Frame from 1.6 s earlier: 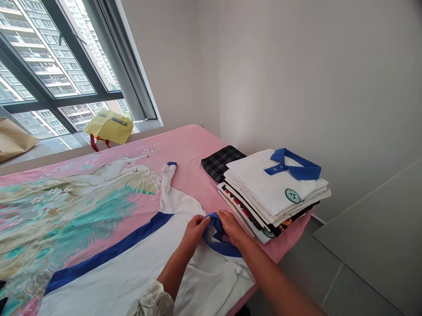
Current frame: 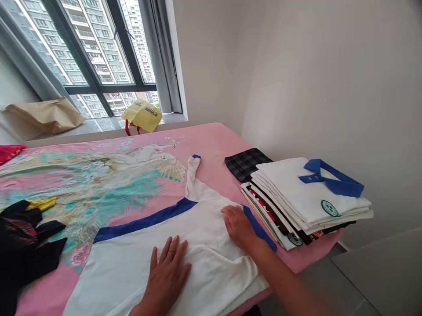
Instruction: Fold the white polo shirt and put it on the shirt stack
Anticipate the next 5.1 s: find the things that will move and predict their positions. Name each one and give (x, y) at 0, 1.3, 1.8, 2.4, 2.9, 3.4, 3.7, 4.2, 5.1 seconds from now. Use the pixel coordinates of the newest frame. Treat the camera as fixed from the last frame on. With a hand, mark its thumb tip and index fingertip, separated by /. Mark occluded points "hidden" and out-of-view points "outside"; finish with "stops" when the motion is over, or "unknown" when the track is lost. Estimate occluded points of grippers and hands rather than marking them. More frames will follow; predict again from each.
white long-sleeved polo shirt with blue trim: (175, 259) (162, 253) (164, 258) (176, 299) (180, 306) (177, 300) (179, 302) (171, 302) (180, 290)
left hand: (184, 264)/(184, 244) (106, 241)/(110, 234) (101, 238)/(103, 239) outside outside outside (92, 301)/(111, 279) (89, 312)/(108, 279) (113, 295)/(112, 269)
right hand: (228, 217)/(223, 210) (188, 175)/(195, 176) (208, 181)/(213, 179) (253, 254)/(258, 243) (258, 249)/(261, 239) (252, 244)/(258, 232) (210, 274)/(195, 262) (204, 267)/(191, 262) (225, 213)/(223, 213)

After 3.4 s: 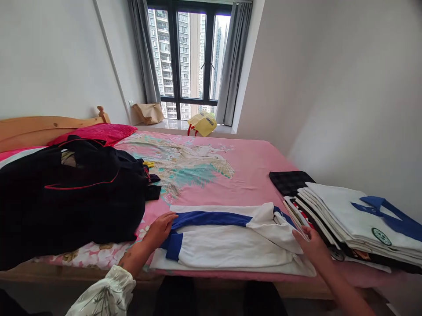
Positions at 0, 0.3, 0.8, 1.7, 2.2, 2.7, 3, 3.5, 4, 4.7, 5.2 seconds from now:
white long-sleeved polo shirt with blue trim: (232, 237) (233, 239) (227, 238) (228, 240) (231, 237) (230, 228) (245, 223) (238, 226) (233, 227) (231, 226) (230, 231)
left hand: (173, 221)/(179, 218) (185, 215)/(190, 212) (180, 221)/(187, 212) (189, 222)/(188, 208) (204, 221)/(204, 208) (232, 232)/(234, 216) (278, 219)/(273, 220) unknown
right hand: (293, 231)/(299, 228) (259, 231)/(248, 221) (254, 226)/(243, 222) (268, 208)/(265, 208) (222, 222)/(219, 212) (288, 220)/(289, 221) (283, 256)/(279, 253) unknown

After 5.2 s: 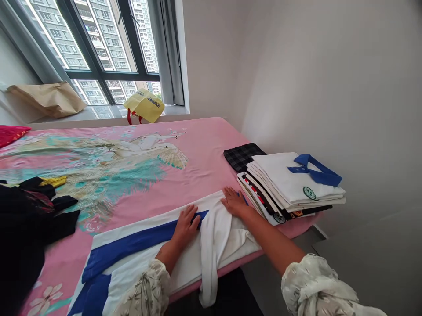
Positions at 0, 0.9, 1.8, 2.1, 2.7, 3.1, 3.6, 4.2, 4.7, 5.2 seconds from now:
white long-sleeved polo shirt with blue trim: (181, 242) (178, 262) (181, 277) (181, 274) (183, 274) (181, 277) outside (203, 293) (176, 287) (183, 251)
left hand: (198, 218)/(199, 209) outside outside outside outside outside (222, 295)/(223, 280) (224, 181)/(215, 194) (172, 177)/(172, 189) (119, 257)/(120, 255)
right hand: (222, 199)/(224, 189) (254, 288)/(242, 283) outside outside outside outside (228, 313)/(224, 307) (156, 271)/(168, 234) (179, 237)/(192, 220) (180, 254)/(184, 238)

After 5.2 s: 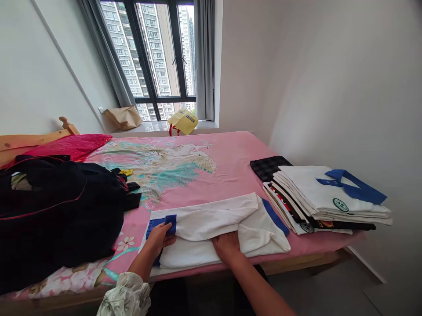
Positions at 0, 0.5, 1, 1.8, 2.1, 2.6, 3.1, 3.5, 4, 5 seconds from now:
white long-sleeved polo shirt with blue trim: (216, 231) (217, 231) (216, 231) (210, 228) (207, 226) (218, 232) (216, 234) (214, 234) (211, 232) (207, 233)
left hand: (174, 222)/(174, 221) (167, 221)/(167, 223) (162, 225)/(161, 227) (232, 222)/(236, 221) (233, 229)/(237, 228) (164, 223)/(159, 219) (167, 219)/(163, 216) (162, 222)/(163, 214) (187, 226)/(185, 216) (221, 235)/(223, 223)
right hand: (213, 234)/(216, 224) (213, 234)/(216, 227) (215, 244)/(219, 228) (238, 197)/(239, 199) (234, 194)/(234, 195) (226, 226)/(224, 217) (225, 233)/(224, 220) (224, 230)/(223, 216) (222, 209)/(231, 201) (250, 195)/(250, 196)

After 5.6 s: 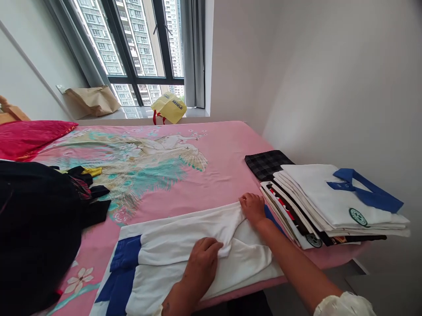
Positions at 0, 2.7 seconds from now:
white long-sleeved polo shirt with blue trim: (194, 252) (212, 260)
right hand: (241, 198)/(242, 200) (144, 265)/(141, 247)

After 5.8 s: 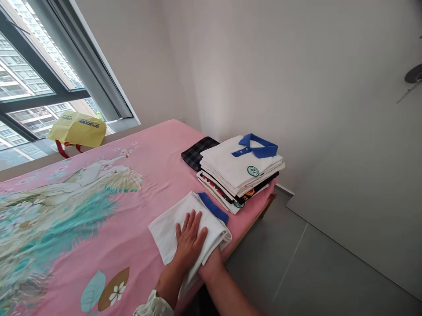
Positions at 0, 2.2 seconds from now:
white long-sleeved polo shirt with blue trim: (190, 235) (195, 281)
right hand: (210, 225)/(197, 219) (224, 277)/(222, 260)

